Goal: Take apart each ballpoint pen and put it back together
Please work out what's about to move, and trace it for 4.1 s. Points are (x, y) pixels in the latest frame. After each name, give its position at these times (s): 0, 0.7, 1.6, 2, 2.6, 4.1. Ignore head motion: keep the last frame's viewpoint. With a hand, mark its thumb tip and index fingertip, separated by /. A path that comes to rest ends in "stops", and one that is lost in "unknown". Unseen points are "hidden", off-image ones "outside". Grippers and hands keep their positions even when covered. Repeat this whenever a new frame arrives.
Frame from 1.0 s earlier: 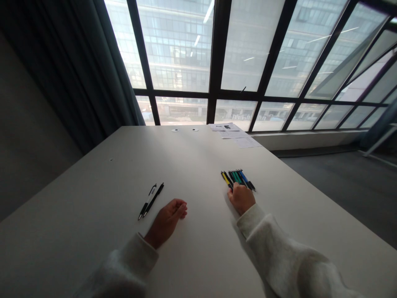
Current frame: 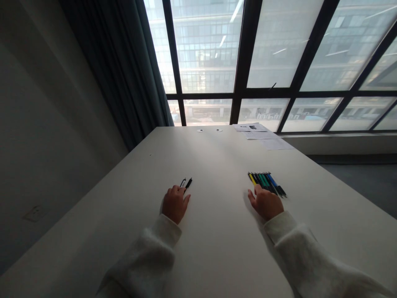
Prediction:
black pen barrel: (185, 189) (193, 193) (232, 171) (234, 172) (234, 173) (235, 181)
silver pen tip cone: hidden hidden hidden (190, 175) (193, 176) (198, 182)
left hand: (189, 194)/(189, 190) (191, 196)/(195, 194) (186, 169)/(188, 167) (186, 172)/(192, 173) (188, 174)/(193, 182) (191, 169)/(189, 209)
right hand: (251, 191)/(256, 194) (238, 202)/(241, 205) (281, 175)/(283, 170) (282, 175)/(280, 171) (279, 172)/(274, 183) (276, 170)/(285, 199)

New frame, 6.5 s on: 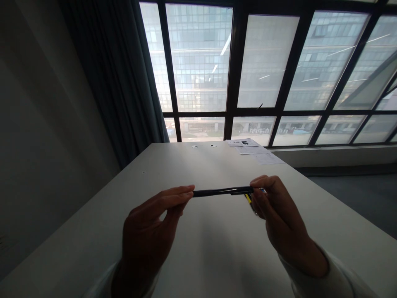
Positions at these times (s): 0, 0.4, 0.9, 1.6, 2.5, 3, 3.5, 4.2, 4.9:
black pen barrel: (222, 192) (205, 198) (207, 217) (209, 214) (212, 211) (212, 213) (213, 212) (206, 214) (205, 214)
silver pen tip cone: hidden (177, 191) (222, 210) (218, 212) (218, 209) (221, 210) (221, 209) (223, 207) hidden
left hand: (190, 201)/(194, 198) (177, 194)/(176, 178) (215, 221)/(218, 214) (210, 216)/(214, 210) (213, 215)/(214, 213) (215, 216)/(214, 215) (217, 217)/(217, 208) (216, 215)/(209, 220) (213, 213)/(205, 222)
right hand: (258, 193)/(253, 190) (235, 204)/(235, 214) (226, 221)/(225, 222) (223, 217)/(218, 220) (221, 210)/(221, 217) (224, 211)/(220, 199) (222, 213)/(221, 210) (227, 213)/(225, 209) (231, 231)/(227, 233)

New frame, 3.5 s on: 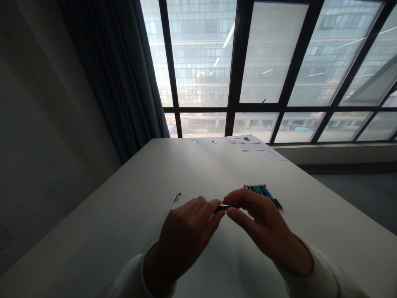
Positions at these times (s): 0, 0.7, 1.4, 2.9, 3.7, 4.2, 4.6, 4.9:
black pen barrel: (217, 209) (210, 211) (209, 211) (221, 219) (212, 221) stops
silver pen tip cone: (226, 207) (229, 205) hidden (231, 227) stops
thin ink refill: hidden (222, 208) (219, 207) (225, 217) (224, 211) stops
left hand: (222, 214)/(222, 206) (221, 213)/(213, 217) (217, 210)/(208, 219) (224, 223)/(221, 222) (219, 217)/(219, 218) stops
right hand: (228, 211)/(226, 207) (232, 211)/(231, 207) (233, 227)/(229, 229) (227, 216)/(228, 220) (235, 213)/(234, 213) (247, 232)/(247, 237) (241, 230)/(240, 235) (246, 239)/(237, 229)

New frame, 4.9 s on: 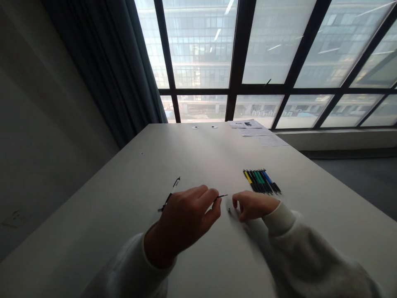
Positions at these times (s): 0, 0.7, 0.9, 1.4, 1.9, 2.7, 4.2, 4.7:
thin ink refill: (222, 196) (222, 197) (222, 197) (222, 197) (223, 196) (226, 213) (224, 216) (223, 215)
right hand: (243, 220)/(235, 211) (247, 219)/(235, 213) (246, 218)/(236, 214) (240, 219)/(234, 212) (231, 210)/(223, 194) (226, 198)/(230, 202) (228, 229)/(226, 232) (229, 229)/(227, 231)

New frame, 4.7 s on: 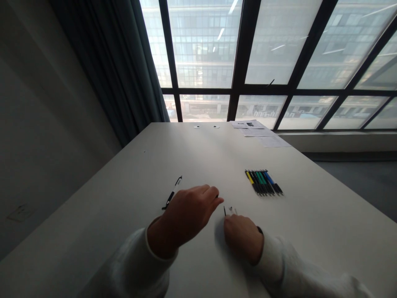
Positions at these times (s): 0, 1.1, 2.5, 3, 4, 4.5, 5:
black pen barrel: hidden (209, 222) (212, 227) (212, 227) (212, 227) (199, 219) (200, 234)
thin ink refill: (225, 214) (228, 222) (228, 222) (228, 222) (230, 221) (214, 221) (220, 202)
left hand: (221, 201)/(215, 203) (211, 242)/(217, 242) (199, 212)/(189, 223) (194, 214)/(182, 221) (212, 230)/(217, 232) (200, 216)/(201, 213) (202, 234)/(206, 229)
right hand: (231, 228)/(229, 230) (248, 210)/(256, 221) (247, 208)/(253, 220) (247, 211)/(254, 222) (231, 231)/(233, 233) (217, 234)/(219, 234) (221, 222)/(225, 219)

